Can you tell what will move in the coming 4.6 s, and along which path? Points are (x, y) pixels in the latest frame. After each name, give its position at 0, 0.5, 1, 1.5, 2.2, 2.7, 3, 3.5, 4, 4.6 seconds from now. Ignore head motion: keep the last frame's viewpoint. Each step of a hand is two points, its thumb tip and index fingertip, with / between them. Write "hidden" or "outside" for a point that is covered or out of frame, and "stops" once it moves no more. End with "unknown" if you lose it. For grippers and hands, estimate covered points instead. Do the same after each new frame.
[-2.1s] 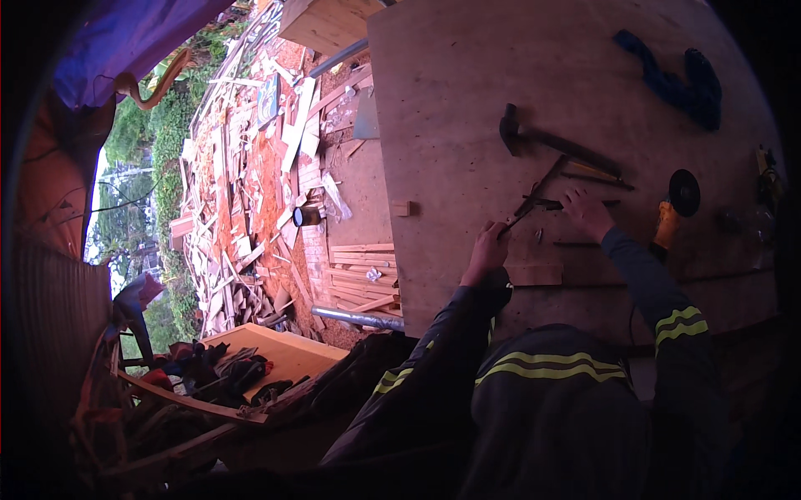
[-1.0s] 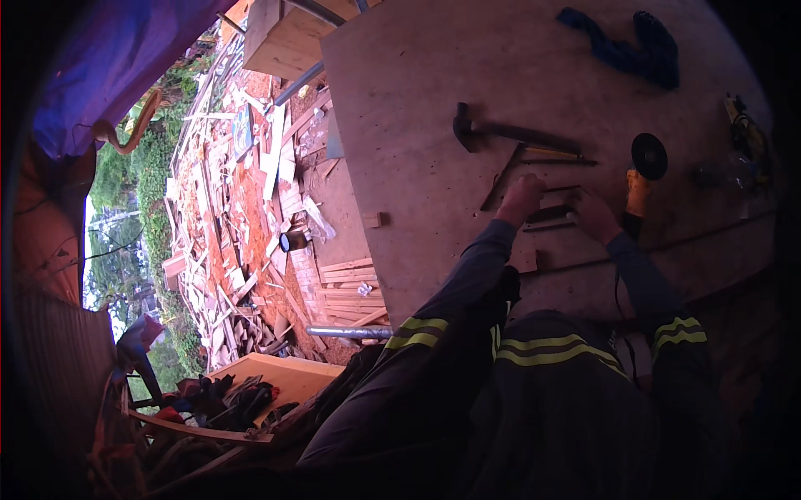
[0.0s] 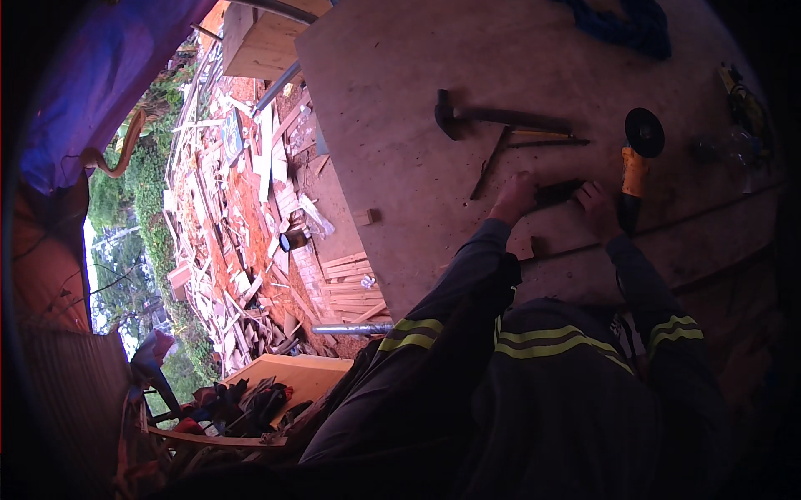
long dark metal rod: (489, 162) (489, 162) (489, 162) (489, 162) (489, 162) (489, 162) (489, 162) (490, 158) (474, 166) (481, 213)
left hand: (534, 190)/(536, 185) (505, 204)/(500, 194) (503, 199)/(503, 191) (510, 201)/(513, 194) (518, 210)/(510, 189) (518, 204)/(510, 184) (520, 203)/(511, 186) (487, 170)/(480, 158) (472, 179)/(470, 169) (487, 229)/(481, 223)
right hand: (574, 201)/(577, 196) (574, 197)/(586, 167) (584, 199)/(592, 170) (583, 195)/(595, 170) (579, 197)/(575, 165) (578, 193)/(583, 163) (578, 193)/(590, 163) (566, 154)/(563, 142) (566, 156)/(563, 149) (562, 198)/(548, 166)

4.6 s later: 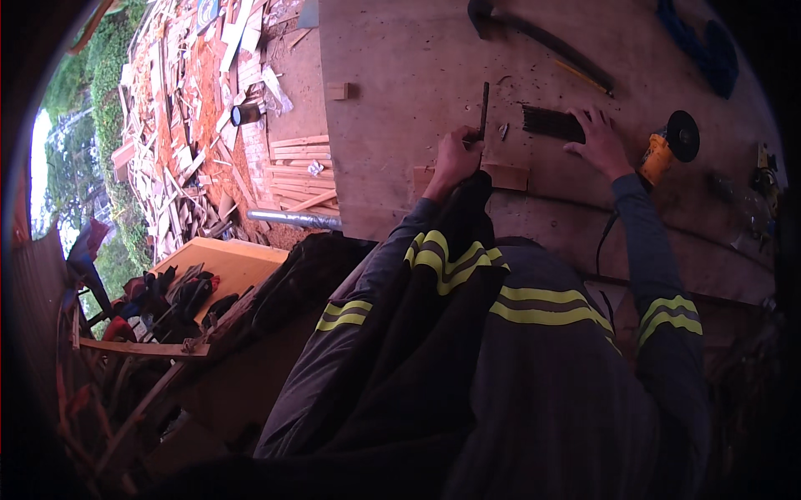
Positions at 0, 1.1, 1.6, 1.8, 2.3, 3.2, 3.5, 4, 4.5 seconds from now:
long dark metal rod: (483, 125) (509, 158) (509, 167) (509, 168) (513, 166) (517, 160) (517, 157) (518, 153) (518, 150)
left hand: (481, 144)/(475, 136) (507, 169)/(503, 161) (505, 179)/(502, 171) (506, 179)/(505, 170) (510, 178)/(507, 169) (513, 171)/(508, 163) (513, 167)/(510, 159) (513, 163)/(510, 155) (517, 157)/(513, 151)

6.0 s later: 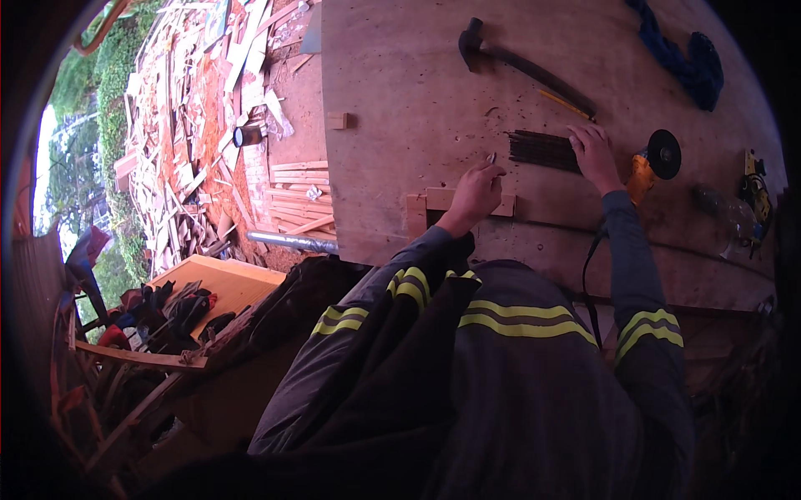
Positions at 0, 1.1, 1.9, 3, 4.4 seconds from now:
yellow angle grinder: (643, 176) (643, 176) (643, 176) (643, 176) (622, 346)
left hand: (496, 178)/(502, 171) (491, 212)/(498, 205) (554, 224)/(550, 212) (551, 242)/(524, 202) (558, 330)/(576, 314)
right hand: (574, 139)/(572, 127) (591, 205)/(596, 197) (644, 240)/(649, 226) (661, 227)/(663, 223) (596, 305)/(606, 284)

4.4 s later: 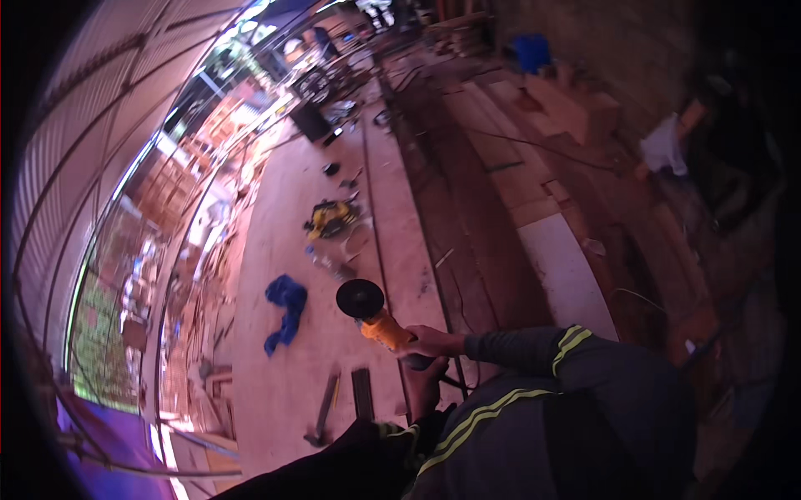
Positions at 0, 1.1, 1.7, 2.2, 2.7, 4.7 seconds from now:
long dark metal rod: hidden hidden hidden hidden (459, 377) (420, 435)
yellow angle grinder: (387, 331) (469, 255) (513, 238) (509, 235) (470, 274) (428, 387)
left hand: (442, 360)/(432, 349) (505, 295)/(505, 295) (542, 277)/(535, 273) (543, 272)/(534, 270) (476, 385)/(463, 385) (425, 449)/(408, 447)
right hand: (398, 352)/(397, 344) (481, 244)/(468, 261) (521, 221)/(503, 237) (505, 240)/(500, 245) (470, 282)/(469, 282) (443, 393)/(442, 383)

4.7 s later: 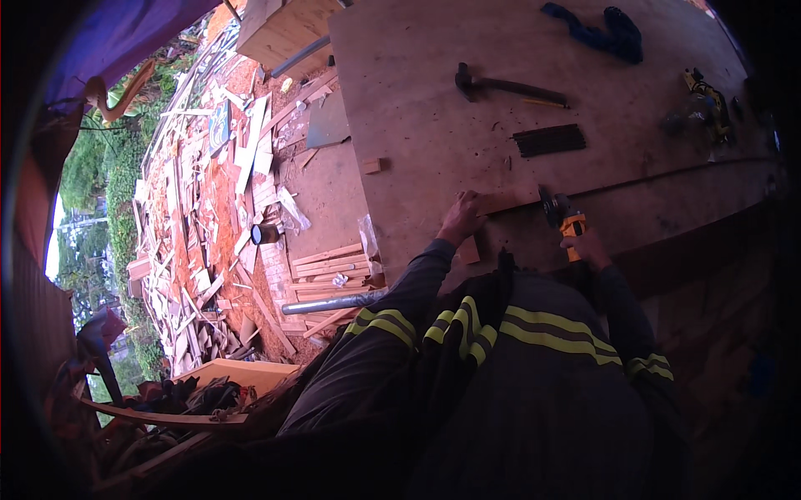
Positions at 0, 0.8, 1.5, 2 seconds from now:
yellow angle grinder: (569, 225) (551, 219) (554, 215) (563, 211)
left hand: (485, 217)/(485, 196) (473, 214)/(472, 197) (541, 199)/(545, 180) (497, 204)/(492, 191)
right hand: (563, 243)/(569, 237) (544, 233)/(553, 235) (544, 231)/(553, 233) (557, 237)/(565, 229)

